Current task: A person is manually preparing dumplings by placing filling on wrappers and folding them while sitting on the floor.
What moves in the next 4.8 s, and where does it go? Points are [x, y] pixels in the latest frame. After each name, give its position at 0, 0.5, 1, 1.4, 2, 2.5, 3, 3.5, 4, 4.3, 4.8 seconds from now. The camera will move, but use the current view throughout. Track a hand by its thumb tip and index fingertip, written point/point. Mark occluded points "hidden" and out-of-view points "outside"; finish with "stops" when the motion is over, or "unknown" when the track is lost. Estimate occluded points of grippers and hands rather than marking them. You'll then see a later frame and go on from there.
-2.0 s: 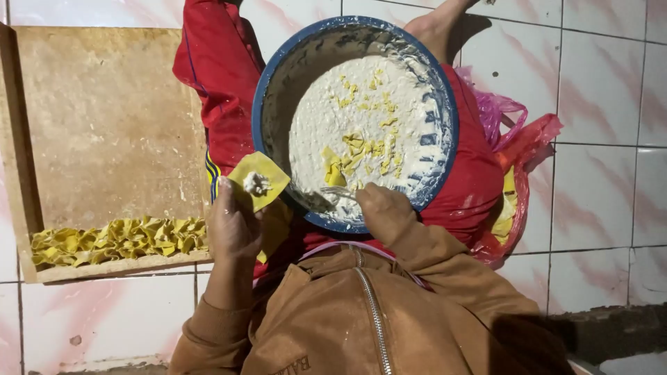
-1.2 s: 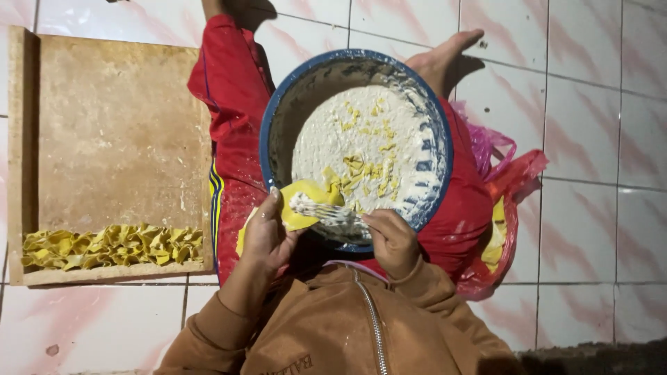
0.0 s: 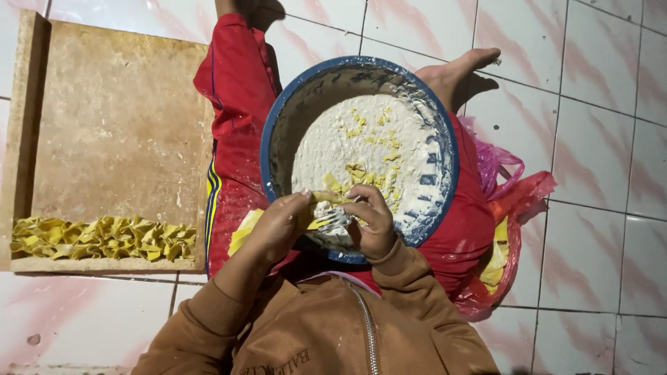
metal fork: [342, 218] [339, 227] [346, 212] [355, 189] [349, 194] [350, 197] [353, 190] [367, 230] [357, 235] [355, 229] [342, 209]
yellow dumpling wrapper: [322, 204] [327, 204] [327, 214] [327, 207] [336, 203] [281, 216] [179, 215] stops
yellow dumpling wrapper: hidden hidden hidden hidden hidden hidden hidden [255, 241] [255, 241] [254, 241] [260, 226]
left hand: [312, 191]/[313, 208] [319, 195]/[333, 195] [327, 211]/[330, 204] [318, 208]/[322, 201] [325, 211]/[330, 197] [287, 219]/[285, 208] [185, 217]/[174, 221] [259, 284]/[251, 259] [251, 270]/[252, 260] [254, 270]/[254, 258] [253, 228]/[253, 228]
right hand: [345, 220]/[338, 207] [335, 230]/[327, 215] [336, 209]/[334, 204] [349, 197]/[338, 202] [338, 214]/[341, 204] [339, 213]/[336, 208] [345, 210]/[341, 204] [376, 231]/[370, 229] [361, 234]/[356, 235] [366, 227]/[361, 225] [347, 224]/[347, 218]

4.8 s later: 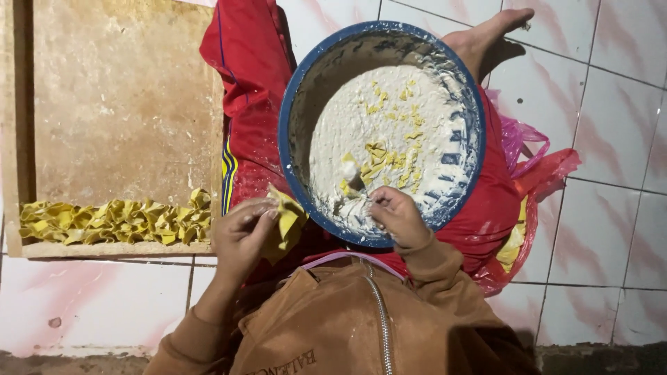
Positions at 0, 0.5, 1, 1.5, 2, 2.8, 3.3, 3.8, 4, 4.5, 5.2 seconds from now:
metal fork: [364, 191] [343, 197] [342, 197] [342, 192] [330, 198] [352, 193] [369, 202] [354, 207] [367, 198] [359, 212] [385, 199]
yellow dumpling wrapper: [285, 211] [309, 202] [309, 205] [307, 205] [264, 207] [327, 187] [330, 189] [329, 210] [336, 202] [341, 197] [347, 202]
left hand: [277, 213]/[277, 213] [312, 213]/[311, 210] [309, 219]/[309, 216] [307, 220]/[307, 217] [246, 203]/[255, 197] [302, 176]/[319, 169] [308, 162]/[317, 184] [327, 196]/[338, 211] [334, 179]/[347, 179] [334, 199]/[340, 187] [333, 203]/[332, 193]
right hand: [369, 207]/[369, 200] [321, 212]/[335, 205] [321, 210]/[335, 203] [320, 210]/[333, 201] [324, 218]/[329, 210] [369, 202]/[359, 188] [356, 204]/[359, 190] [341, 209]/[336, 190] [341, 212]/[342, 192] [358, 215]/[349, 193] [377, 197]/[372, 203]

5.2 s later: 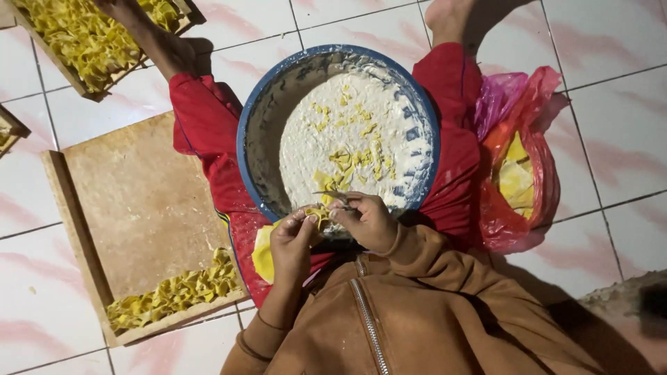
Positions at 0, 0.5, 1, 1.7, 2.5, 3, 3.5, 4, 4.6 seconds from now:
metal fork: [340, 200] [319, 211] [346, 199] [342, 210] [337, 208] [322, 197] [314, 208] [322, 196] [337, 183]
yellow dumpling wrapper: [318, 215] [317, 220] [196, 261] [202, 263] stops
yellow dumpling wrapper: hidden hidden [298, 235] [285, 226] [278, 218] [284, 195] [305, 211] [314, 207] [318, 198]
left hand: [313, 219]/[310, 211] [321, 231]/[310, 213] [198, 258]/[191, 263] [308, 242]/[307, 231] [268, 221]/[264, 219] [255, 196]/[272, 189] [324, 213]/[320, 200] [305, 208]/[309, 198] [305, 204]/[303, 204]
right hand: [330, 202]/[330, 208] [327, 219]/[322, 217] [350, 212]/[347, 210] [353, 213]/[350, 213] [344, 217]/[336, 211] [348, 202]/[336, 198] [313, 208]/[303, 200] [322, 199]/[322, 191] [333, 191]/[342, 206]

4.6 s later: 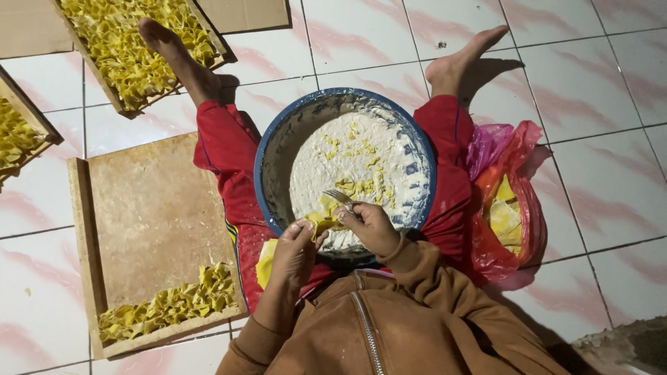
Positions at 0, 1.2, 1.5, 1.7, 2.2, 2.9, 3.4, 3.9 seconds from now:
metal fork: [345, 203] [351, 218] [347, 221] [339, 221] [339, 238] [332, 237] [314, 238] [314, 246]
yellow dumpling wrapper: [324, 219] [214, 265] [196, 280] [201, 277] hidden hidden hidden hidden
yellow dumpling wrapper: hidden [280, 274] [280, 274] [280, 274] [277, 265] [256, 264] [292, 237] [301, 236]
left hand: [312, 222]/[310, 222] [219, 257]/[205, 261] [196, 278]/[187, 283] [205, 276]/[194, 279] [293, 285]/[289, 284] [233, 270]/[241, 276] [266, 239]/[277, 230] [282, 236]/[296, 235]
right hand: [341, 210]/[348, 225] [349, 225]/[346, 224] [346, 228]/[342, 225] [356, 230]/[346, 223] [351, 237]/[343, 238] [339, 241]/[330, 235] [329, 240]/[316, 235] [313, 240]/[309, 235]

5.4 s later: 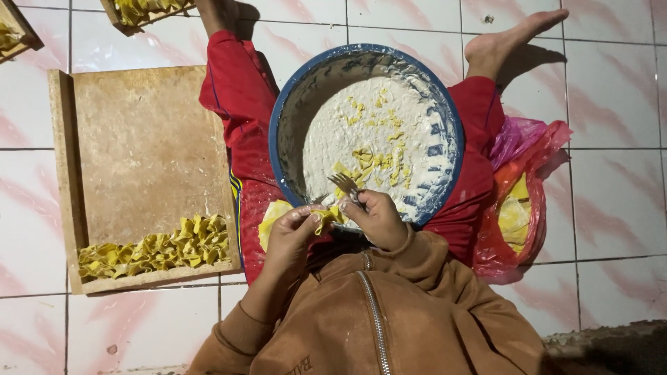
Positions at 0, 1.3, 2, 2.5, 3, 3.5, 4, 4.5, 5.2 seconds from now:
metal fork: [350, 191] [350, 203] [349, 202] [354, 194] [332, 203] [332, 183] [347, 184] [350, 184] [362, 170]
yellow dumpling wrapper: [326, 217] [173, 221] [179, 223] stops
yellow dumpling wrapper: hidden [280, 237] [280, 237] [280, 228] [257, 224] [314, 180] [326, 176] [328, 186] [338, 184]
left hand: [319, 215]/[320, 207] [175, 225]/[167, 228] [251, 236]/[256, 237] [293, 249]/[291, 243] [243, 231]/[238, 235] [297, 176]/[311, 171] [305, 174]/[308, 174] [316, 175]/[330, 171] [327, 182]/[330, 175]
right hand: [348, 204]/[352, 212] [343, 209]/[340, 207] [366, 209]/[356, 203] [359, 211]/[352, 209] [339, 207]/[333, 203] [343, 194]/[336, 186] [344, 189]/[344, 177] [348, 184]/[338, 181] [348, 178]/[345, 166]

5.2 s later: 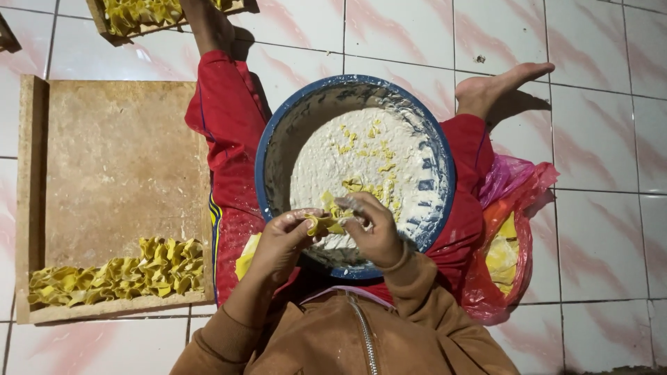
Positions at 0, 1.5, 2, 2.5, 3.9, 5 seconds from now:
metal fork: [352, 207] [337, 225] [336, 221] [318, 223] [311, 235] [306, 244]
yellow dumpling wrapper: [326, 223] [130, 254] [140, 253] stops
yellow dumpling wrapper: hidden [264, 273] [264, 273] [265, 264] [291, 228] [299, 261]
left hand: [315, 218]/[319, 209] [138, 248]/[128, 253] [150, 256]/[131, 258] [279, 286]/[278, 280] [271, 223]/[285, 216] [297, 252]/[308, 267]
right hand: [338, 215]/[335, 202] [331, 237]/[327, 231] [347, 235]/[340, 225] [335, 233]/[326, 227] [326, 242]/[315, 233] [303, 255]/[296, 231]

